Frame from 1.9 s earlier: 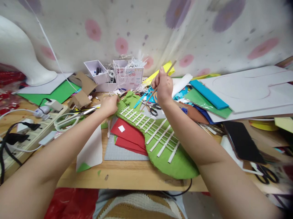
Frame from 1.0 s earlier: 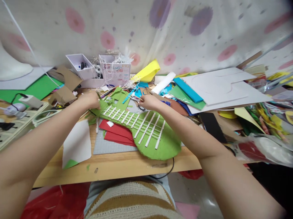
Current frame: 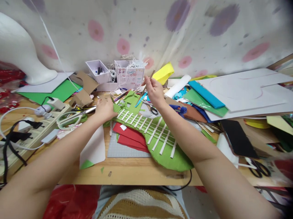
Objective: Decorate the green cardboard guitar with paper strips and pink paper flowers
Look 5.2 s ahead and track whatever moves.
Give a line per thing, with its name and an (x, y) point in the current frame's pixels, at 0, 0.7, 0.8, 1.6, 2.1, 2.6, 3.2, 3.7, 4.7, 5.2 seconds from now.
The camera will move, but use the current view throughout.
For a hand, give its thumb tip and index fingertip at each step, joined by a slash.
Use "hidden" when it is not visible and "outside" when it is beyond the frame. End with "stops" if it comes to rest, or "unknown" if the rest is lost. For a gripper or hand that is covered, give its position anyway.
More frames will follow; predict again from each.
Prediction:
thin wooden stick: (143, 91) (138, 99) (139, 99) (139, 101) (141, 99) (142, 96) (142, 90) (154, 88) (133, 129) (137, 94)
left hand: (116, 114)/(111, 103) (117, 115)/(113, 104) (117, 114)/(112, 104) (116, 114)/(112, 105) (114, 113)/(112, 105) (119, 104)/(122, 105) (120, 104)/(119, 107) (103, 96)/(103, 100) (115, 105)/(121, 104) (116, 106)/(115, 100)
right hand: (141, 76)/(139, 86) (139, 89)/(138, 98) (139, 89)/(138, 98) (143, 94)/(140, 98) (147, 85)/(145, 94) (154, 83)/(149, 92) (150, 73)/(146, 84) (159, 74)/(152, 85) (113, 107)/(122, 114) (138, 85)/(139, 92)

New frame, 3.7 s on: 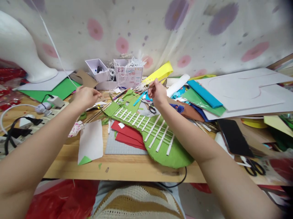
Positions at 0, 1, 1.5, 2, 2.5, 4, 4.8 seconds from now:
thin wooden stick: (151, 88) (130, 127) (135, 93) (134, 99) (134, 100) (137, 108) (137, 101)
left hand: (101, 95)/(101, 99) (113, 103)/(118, 103) (115, 105)/(113, 99) (116, 111)/(112, 102) (115, 111)/(111, 100) stops
right hand: (156, 73)/(149, 84) (111, 105)/(119, 113) (135, 84)/(137, 91) (129, 96)/(130, 102) (130, 96)/(130, 101) (131, 108)/(128, 109) (133, 101)/(131, 104)

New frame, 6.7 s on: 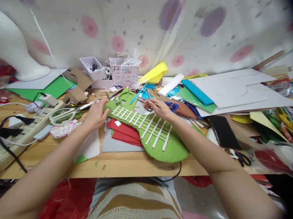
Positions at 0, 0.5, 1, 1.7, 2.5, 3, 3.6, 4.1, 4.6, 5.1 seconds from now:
thin wooden stick: (153, 104) (151, 107) (148, 111) (148, 112) (147, 114) (148, 112) (138, 95) (133, 98) (134, 96) (132, 100)
left hand: (110, 110)/(110, 102) (120, 116)/(119, 105) (137, 123)/(136, 111) (131, 120)/(129, 110) (117, 109)/(119, 101) (107, 105)/(112, 97) (111, 110)/(106, 101) stops
right hand: (147, 101)/(144, 105) (142, 107)/(139, 110) (142, 109)/(139, 109) (142, 111)/(139, 111) (139, 115)/(136, 111) (141, 112)/(137, 107) (139, 101)/(134, 100) (129, 97)/(126, 98) (135, 85)/(132, 95) (128, 95)/(130, 100)

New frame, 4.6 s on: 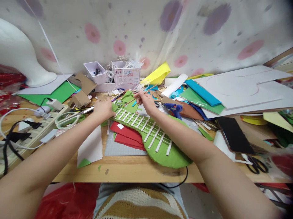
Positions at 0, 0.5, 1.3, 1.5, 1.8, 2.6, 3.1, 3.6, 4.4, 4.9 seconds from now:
thin wooden stick: (136, 99) (134, 102) (134, 103) (134, 103) (135, 108) (140, 105) (138, 110) (140, 108) (150, 89) (158, 98)
right hand: (137, 87)/(134, 97) (130, 97)/(133, 102) (132, 99)/(133, 102) (130, 101)/(131, 104) (128, 109)/(128, 111) (131, 106)/(131, 111) (129, 111)/(129, 113) (131, 108)/(130, 111) (143, 88)/(143, 91) (149, 94)/(148, 100)

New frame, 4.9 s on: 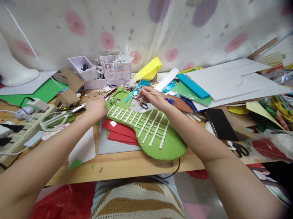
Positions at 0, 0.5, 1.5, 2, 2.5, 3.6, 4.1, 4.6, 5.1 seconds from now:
thin wooden stick: (149, 92) (156, 99) (157, 98) (148, 100) hidden hidden hidden hidden hidden
left hand: (104, 109)/(100, 101) (132, 114)/(131, 113) (122, 109)/(123, 111) (102, 103)/(103, 100) (106, 109)/(101, 102) (103, 111)/(102, 102) (101, 111)/(102, 102) (103, 113)/(102, 102) (105, 113)/(102, 101)
right hand: (140, 90)/(140, 95) (146, 92)/(144, 101) (144, 92)/(143, 101) (142, 97)/(141, 104) (138, 102)/(134, 98) (112, 110)/(109, 110) (108, 115)/(106, 113) (109, 114)/(106, 113) (116, 105)/(110, 105)

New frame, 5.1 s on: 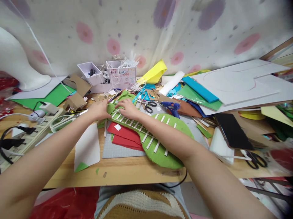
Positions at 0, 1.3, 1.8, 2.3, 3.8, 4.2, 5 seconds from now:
green cardboard guitar with white strips: (150, 131) (150, 131) (150, 131) (150, 130) (146, 134) (142, 113) (148, 116)
blue hot glue gun: (173, 107) (173, 107) (173, 107) (173, 107) (169, 90) (176, 77) (155, 92)
left hand: (110, 116)/(107, 104) (112, 113)/(107, 104) (111, 113)/(107, 104) (105, 106)/(104, 100) (140, 143)/(150, 118) (137, 122)/(147, 103) (134, 63)/(132, 60)
right hand: (121, 109)/(115, 108) (117, 114)/(116, 115) (117, 114)/(113, 112) (139, 98)/(139, 101) (171, 97)/(171, 92) (174, 88)/(173, 85) (155, 98)/(157, 91)

